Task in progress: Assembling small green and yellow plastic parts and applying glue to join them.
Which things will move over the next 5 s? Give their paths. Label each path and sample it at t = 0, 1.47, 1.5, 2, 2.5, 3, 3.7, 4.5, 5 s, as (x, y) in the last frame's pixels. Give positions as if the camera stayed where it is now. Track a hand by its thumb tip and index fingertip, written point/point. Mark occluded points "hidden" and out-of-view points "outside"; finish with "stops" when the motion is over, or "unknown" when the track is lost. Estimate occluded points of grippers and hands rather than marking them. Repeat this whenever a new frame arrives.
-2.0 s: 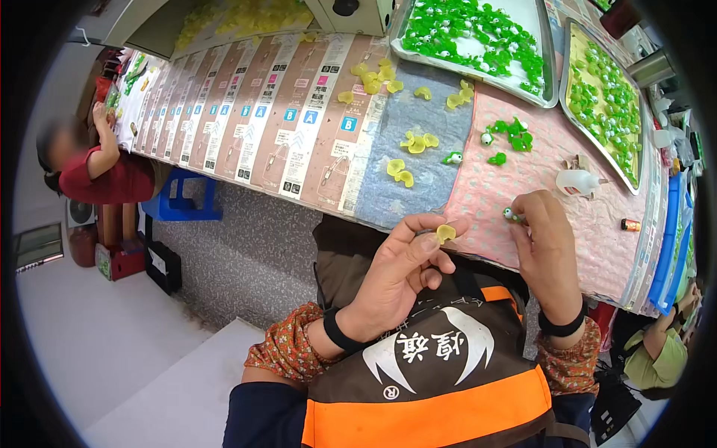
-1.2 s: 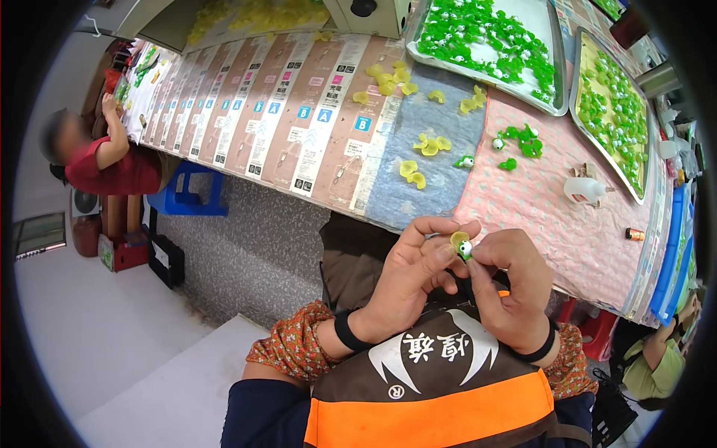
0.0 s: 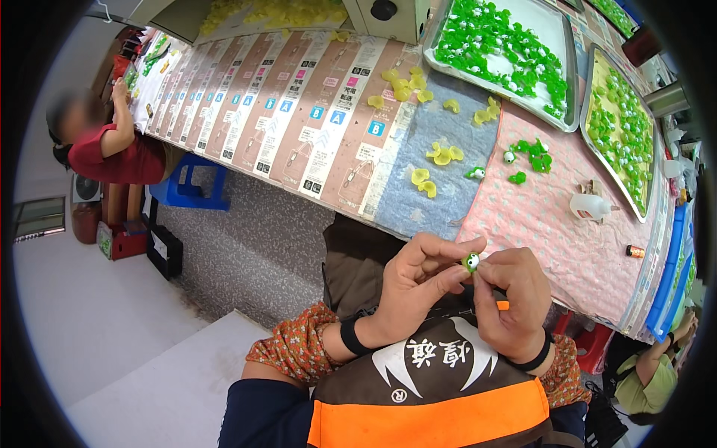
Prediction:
yellow plastic shell: (468, 261) (471, 263) (472, 262) (476, 262) (472, 274) (478, 281) (464, 254) (460, 263) (459, 264)
green and white plastic figure: (473, 263) (474, 264) (474, 263) (480, 262) (476, 275) (480, 282) (468, 258) (463, 263) (462, 264)
left hand: (461, 272)/(462, 252) (461, 266)/(471, 255) (462, 266)/(472, 254) (469, 271)/(476, 250) (464, 280)/(466, 270) (469, 289)/(471, 278) (455, 258)/(460, 242) (448, 262)/(454, 255) (448, 256)/(456, 252)
right hand: (481, 275)/(488, 273) (478, 273)/(483, 273) (480, 274)/(485, 274) (490, 273)/(493, 274) (486, 283)/(486, 284) (488, 287)/(487, 286) (481, 271)/(482, 253) (474, 276)/(482, 268) (473, 276)/(483, 268)

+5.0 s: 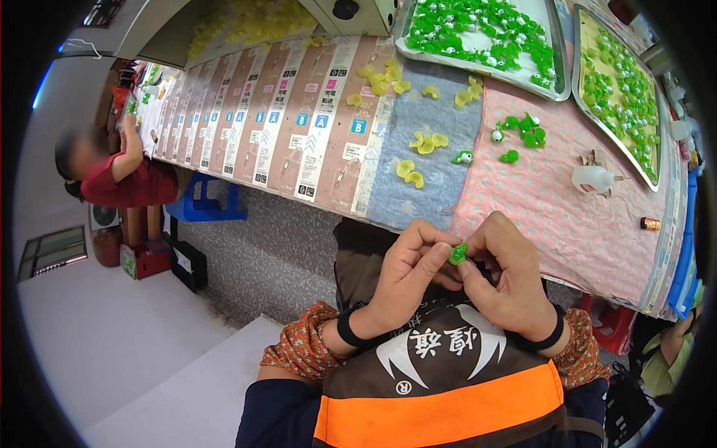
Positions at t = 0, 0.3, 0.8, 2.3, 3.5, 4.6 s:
yellow plastic shell: (455, 254) (454, 257) (455, 264) (452, 274) (451, 275) (443, 273)
green and white plastic figure: (458, 254) (458, 258) (458, 264) (457, 273) (455, 273) (446, 270)
right hand: (471, 266)/(479, 256) (470, 271)/(478, 261) (467, 275)/(480, 268) (463, 284)/(474, 276) (462, 283)/(473, 278) (454, 283)/(460, 271)

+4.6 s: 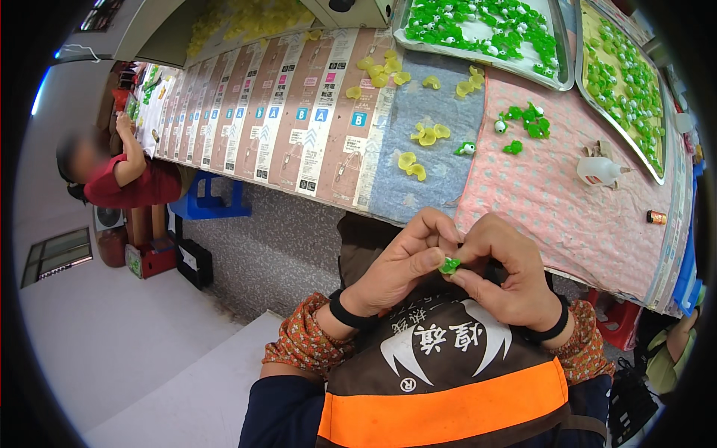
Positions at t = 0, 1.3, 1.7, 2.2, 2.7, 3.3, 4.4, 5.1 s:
yellow plastic shell: (447, 267) (452, 251) (462, 245) (464, 248) (466, 249) (470, 249) hidden hidden
green and white plastic figure: (450, 264) (455, 253) (467, 247) (468, 249) (470, 250) (473, 251) hidden hidden
white glue bottle: (598, 170) (598, 170) (598, 170) (598, 170) (598, 170) (598, 170) (598, 170) (612, 181)
right hand: (459, 277)/(464, 265) (466, 266)/(472, 255) (478, 259)/(481, 249) (487, 257)/(486, 248) (489, 268)/(486, 252) (490, 274)/(490, 260) (649, 147)/(649, 144) (606, 192)/(609, 168)

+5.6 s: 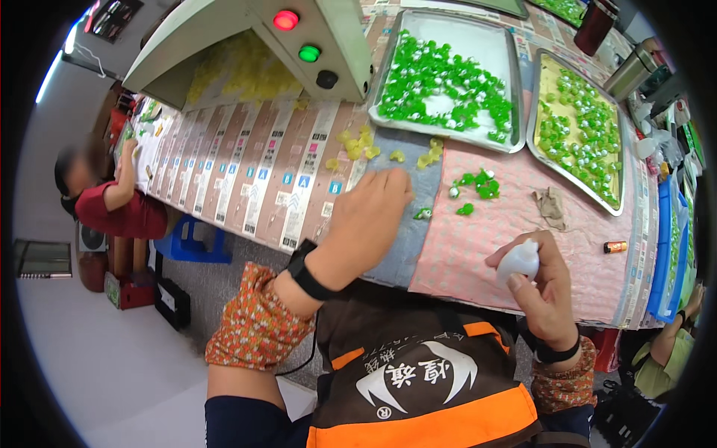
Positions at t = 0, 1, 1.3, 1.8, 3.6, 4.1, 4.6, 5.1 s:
white glue bottle: (519, 262) (473, 257) (466, 263) (478, 282) (469, 325) (475, 319) (472, 321) (466, 321)
yellow plastic shell: (412, 224) (434, 277) (421, 280) (443, 283) hidden (418, 286) stops
left hand: (408, 197)/(400, 194) (434, 280)/(440, 253) (420, 279)/(423, 252) (435, 294)/(446, 268) unknown
right hand: (510, 278)/(515, 254) (445, 262)/(458, 247) (435, 271)/(449, 257) (452, 280)/(468, 268) (454, 334)/(463, 310) (459, 328)/(471, 303) (457, 329)/(468, 306) (451, 330)/(463, 308)

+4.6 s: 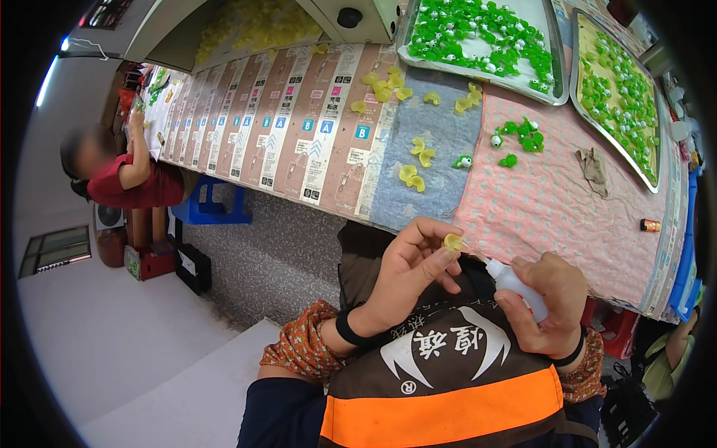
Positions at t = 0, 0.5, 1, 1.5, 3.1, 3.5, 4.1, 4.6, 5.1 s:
white glue bottle: (519, 288) (512, 288) (528, 287) (514, 288) (510, 292) (507, 292) (595, 223) (587, 177) (586, 177)
left hand: (449, 252)/(455, 234) (452, 257)/(452, 232) (440, 243)/(462, 236) (446, 251)/(462, 232) (438, 252)/(453, 229) (444, 250)/(452, 229) (444, 244)/(454, 229) (453, 245)/(470, 230) (437, 238)/(453, 225)
right hand: (499, 295)/(516, 270) (493, 297)/(510, 272) (507, 295)/(530, 267) (496, 295)/(513, 271) (487, 303)/(505, 275) (486, 301)/(502, 271) (584, 227)/(603, 188) (581, 189)/(589, 162) (519, 178)/(515, 161)

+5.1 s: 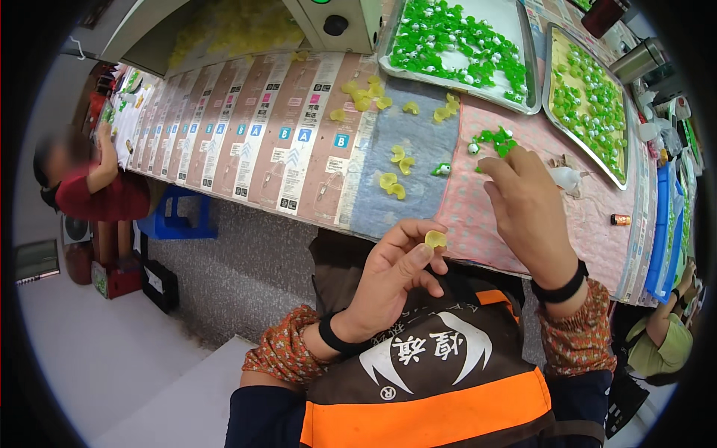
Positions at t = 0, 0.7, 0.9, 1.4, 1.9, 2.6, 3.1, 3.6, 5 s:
yellow plastic shell: (436, 240) (436, 243) (438, 245) (448, 252) (453, 260) stops
green and white plastic figure: (479, 168) (492, 212) (473, 244) (460, 257) (456, 262) stops
left hand: (423, 244)/(436, 231) (424, 252)/(436, 233) (431, 258)/(438, 235) (446, 268)/(446, 241) (449, 277)/(448, 249) (444, 277)/(450, 249) (444, 269)/(447, 248) (445, 269)/(445, 251) (447, 269)/(451, 240)
right hand: (498, 185)/(495, 168) (501, 218)/(507, 211) (486, 251)/(490, 244) (472, 269)/(478, 265) (470, 273)/(475, 270) (467, 269)/(469, 265) stops

